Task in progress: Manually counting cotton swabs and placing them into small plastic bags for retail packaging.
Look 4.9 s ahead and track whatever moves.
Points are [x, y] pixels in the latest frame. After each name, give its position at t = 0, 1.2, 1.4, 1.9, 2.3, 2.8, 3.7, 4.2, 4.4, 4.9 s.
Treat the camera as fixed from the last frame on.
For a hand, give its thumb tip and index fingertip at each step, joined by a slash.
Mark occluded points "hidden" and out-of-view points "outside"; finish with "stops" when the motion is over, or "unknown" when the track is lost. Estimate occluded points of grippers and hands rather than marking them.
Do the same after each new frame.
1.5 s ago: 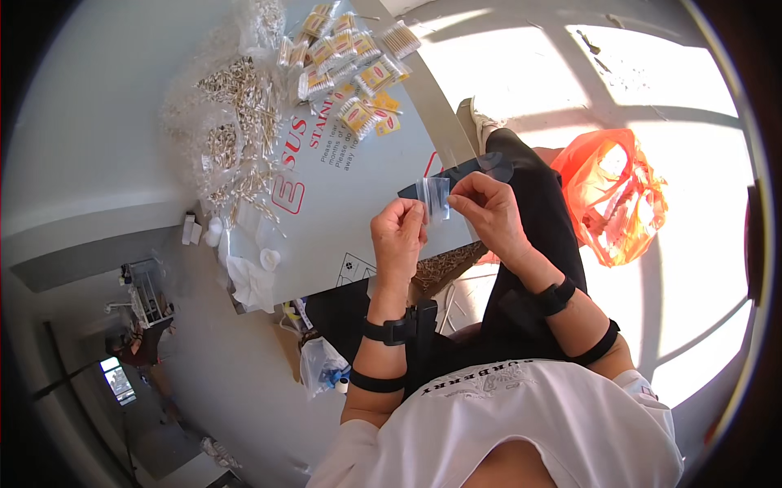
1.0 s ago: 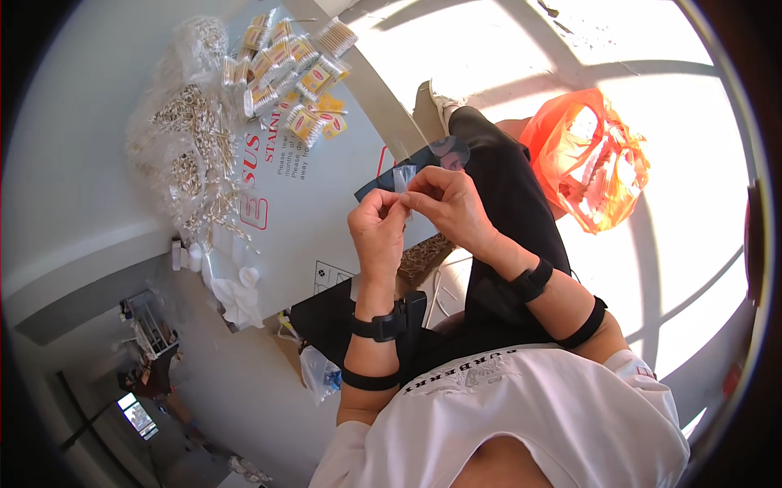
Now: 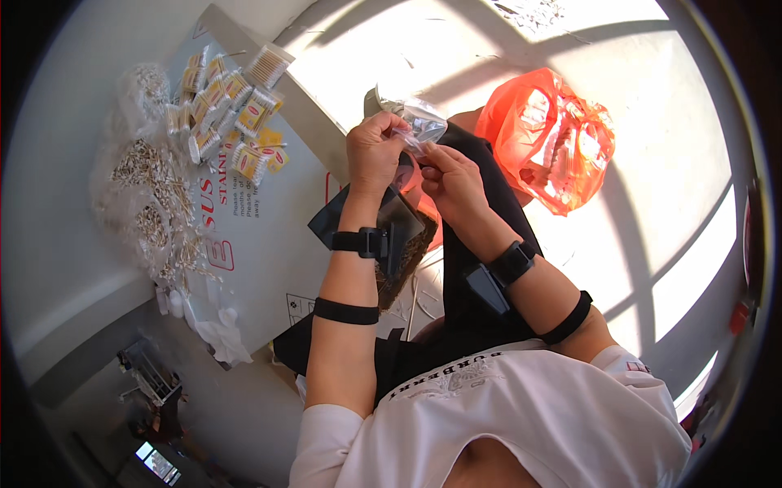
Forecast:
small clear plastic bag: [418, 126] [418, 132] [410, 141] [393, 164] [397, 164] [390, 172] stops
large clear plastic sack: [132, 171] [132, 171] [132, 171] [132, 171] [132, 171] [132, 171] [119, 156] [114, 153] [113, 151] [128, 139]
heap of loose cotton swabs: [156, 199] [156, 199] [156, 199] [156, 199] [156, 199] [156, 199] [156, 199] [155, 176] [144, 183] [172, 173]
left hand: [402, 134]/[404, 127] [394, 144]/[401, 131] [382, 148]/[386, 140] [364, 168]/[362, 166] [363, 170]/[352, 162] [217, 224]/[202, 219] [133, 149]/[115, 154] [141, 172]/[128, 168] [149, 189]/[138, 183] [158, 131]/[136, 137]
right hand: [429, 139]/[419, 148] [425, 151]/[420, 161] [411, 164]/[409, 172] [384, 200]/[395, 202] [395, 201]/[413, 209] [311, 233]/[319, 228] [265, 230]/[256, 226] [264, 228]/[256, 225] [263, 227]/[256, 223] [270, 227]/[259, 223]

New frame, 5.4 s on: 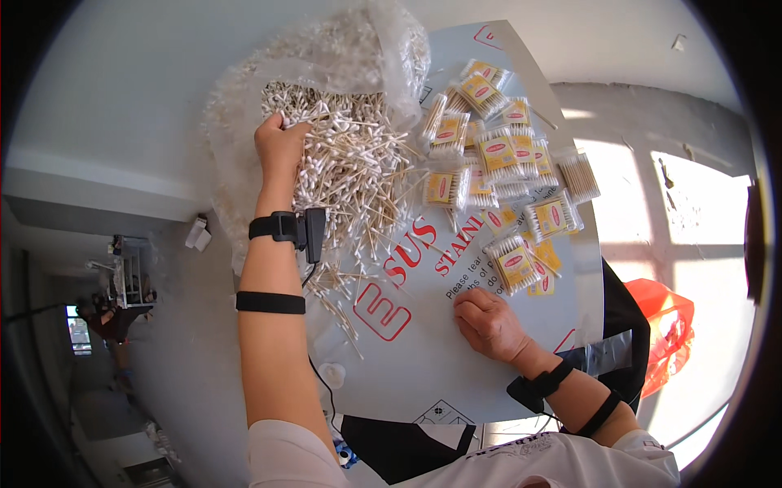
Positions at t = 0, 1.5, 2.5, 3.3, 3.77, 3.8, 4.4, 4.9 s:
large clear plastic sack: [305, 67] [314, 64] [248, 219] stops
heap of loose cotton swabs: [342, 165] [347, 179] [330, 195] [335, 203] [337, 204] [338, 204] [356, 231] [356, 218]
left hand: [309, 127]/[299, 128] [291, 149]/[257, 139] [287, 145]/[283, 152] [288, 136]/[293, 146] [263, 171]/[273, 177] [267, 168]/[277, 174] [334, 211]/[305, 189] [343, 227]/[310, 215]
right hand: [464, 321]/[463, 317] [463, 322]/[463, 318] [279, 161]/[318, 140] [293, 138]/[323, 133] [336, 120]/[355, 113] [330, 128]/[349, 119] [380, 224]/[361, 184] [419, 252]/[404, 222]

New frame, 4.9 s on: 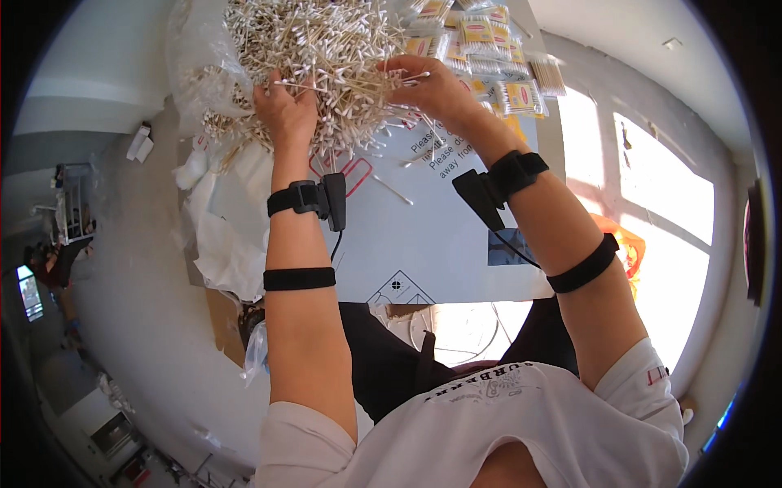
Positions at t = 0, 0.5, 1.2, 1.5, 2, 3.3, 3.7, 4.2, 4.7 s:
heap of loose cotton swabs: [328, 67] [324, 75] [336, 85] stops
left hand: [308, 85]/[274, 73] [316, 169]/[312, 161] [303, 136]/[289, 105] [390, 180]/[370, 146] [373, 182]/[366, 155] [376, 188]/[373, 187] [403, 204]/[405, 200] [410, 203]/[412, 199] [415, 216]/[424, 195]
right hand: [389, 101]/[376, 74] [392, 114]/[404, 67] [407, 150]/[393, 131] [437, 204]/[419, 153] [470, 229]/[477, 191] [452, 237]/[456, 222] [452, 278]/[462, 244] [455, 271]/[460, 254] [454, 227]/[457, 206]

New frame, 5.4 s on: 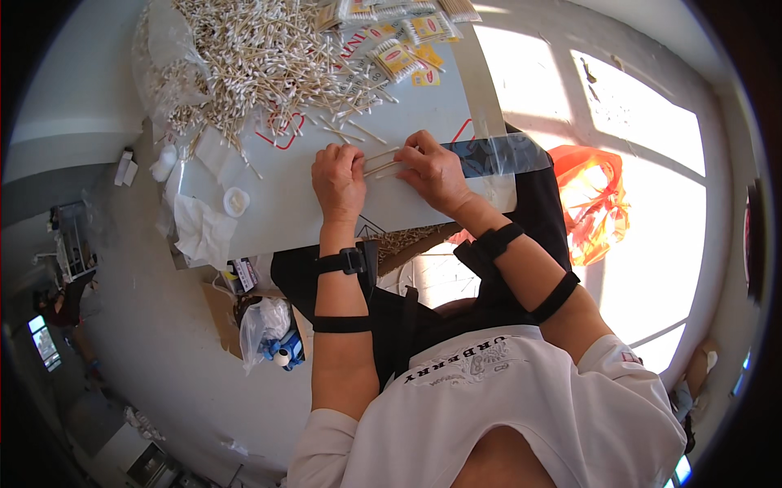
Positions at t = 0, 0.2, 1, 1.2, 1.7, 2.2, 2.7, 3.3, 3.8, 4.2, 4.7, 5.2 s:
left hand: [361, 161]/[359, 156] [366, 163]/[366, 158] [341, 139]/[339, 132] [342, 139]/[339, 133] [321, 152]/[318, 133] [355, 155]/[346, 144] [326, 115]/[322, 107] [339, 152]/[333, 138] [342, 186]/[337, 178] [346, 164]/[342, 152] [343, 141]/[339, 137] [343, 141]/[340, 138]
right hand: [404, 173]/[402, 160] [401, 168]/[396, 145] [399, 155]/[400, 146] [398, 170]/[398, 156] [382, 161]/[385, 146] [389, 138]/[391, 135] [393, 144]/[393, 136] [384, 137]/[380, 124] [372, 138]/[368, 132] [374, 136]/[374, 136] [377, 140]/[376, 139] [382, 143]/[380, 141]

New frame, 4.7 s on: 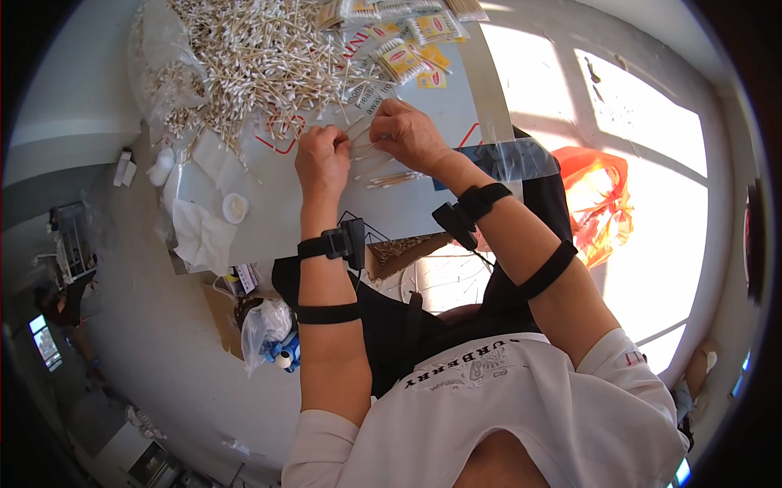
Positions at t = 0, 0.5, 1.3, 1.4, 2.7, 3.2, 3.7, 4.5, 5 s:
small bunch of cotton swabs: [393, 179] [393, 179] [403, 179] [404, 179] [391, 185] [386, 181] [390, 173] [396, 161] [397, 158]
left hand: [345, 144]/[340, 140] [345, 144]/[341, 142] [418, 210]/[388, 165] [418, 211]/[388, 165] [423, 214]/[382, 173] [423, 209]/[375, 166] unknown
right hand: [380, 143]/[379, 142] [385, 147]/[383, 145] [423, 177]/[421, 173] [424, 177]/[421, 173] [388, 154]/[380, 145] [375, 145]/[375, 141] [394, 115]/[403, 109] [409, 132]/[415, 133] [363, 108]/[345, 95]

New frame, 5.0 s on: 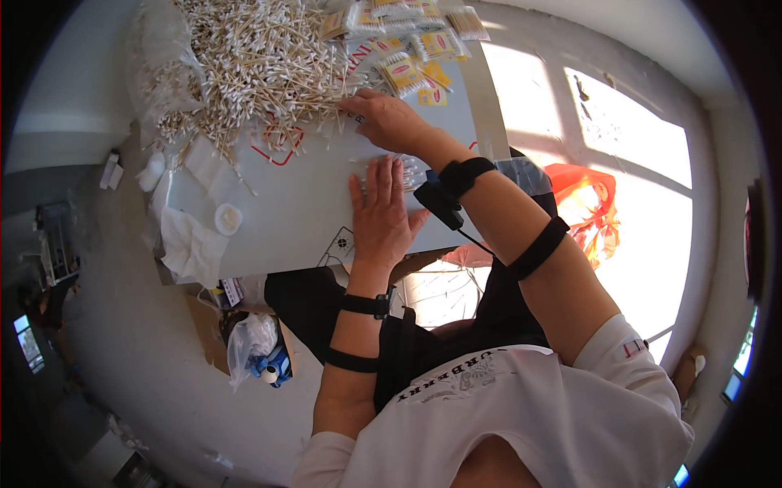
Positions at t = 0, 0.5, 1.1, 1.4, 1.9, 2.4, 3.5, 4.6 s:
left hand: [425, 212]/[394, 162] [404, 185]/[372, 144] [393, 194]/[364, 159] [377, 171]/[348, 144] [408, 187]/[387, 140] [409, 206]/[394, 156] [375, 179]/[378, 171] [369, 167]/[374, 166]
right hand: [360, 123]/[342, 109] [404, 153]/[392, 144] [406, 152]/[399, 148] [406, 161]/[396, 142] [435, 157]/[424, 147] [433, 164]/[425, 144] [421, 169]/[421, 158] [410, 175]/[408, 168]

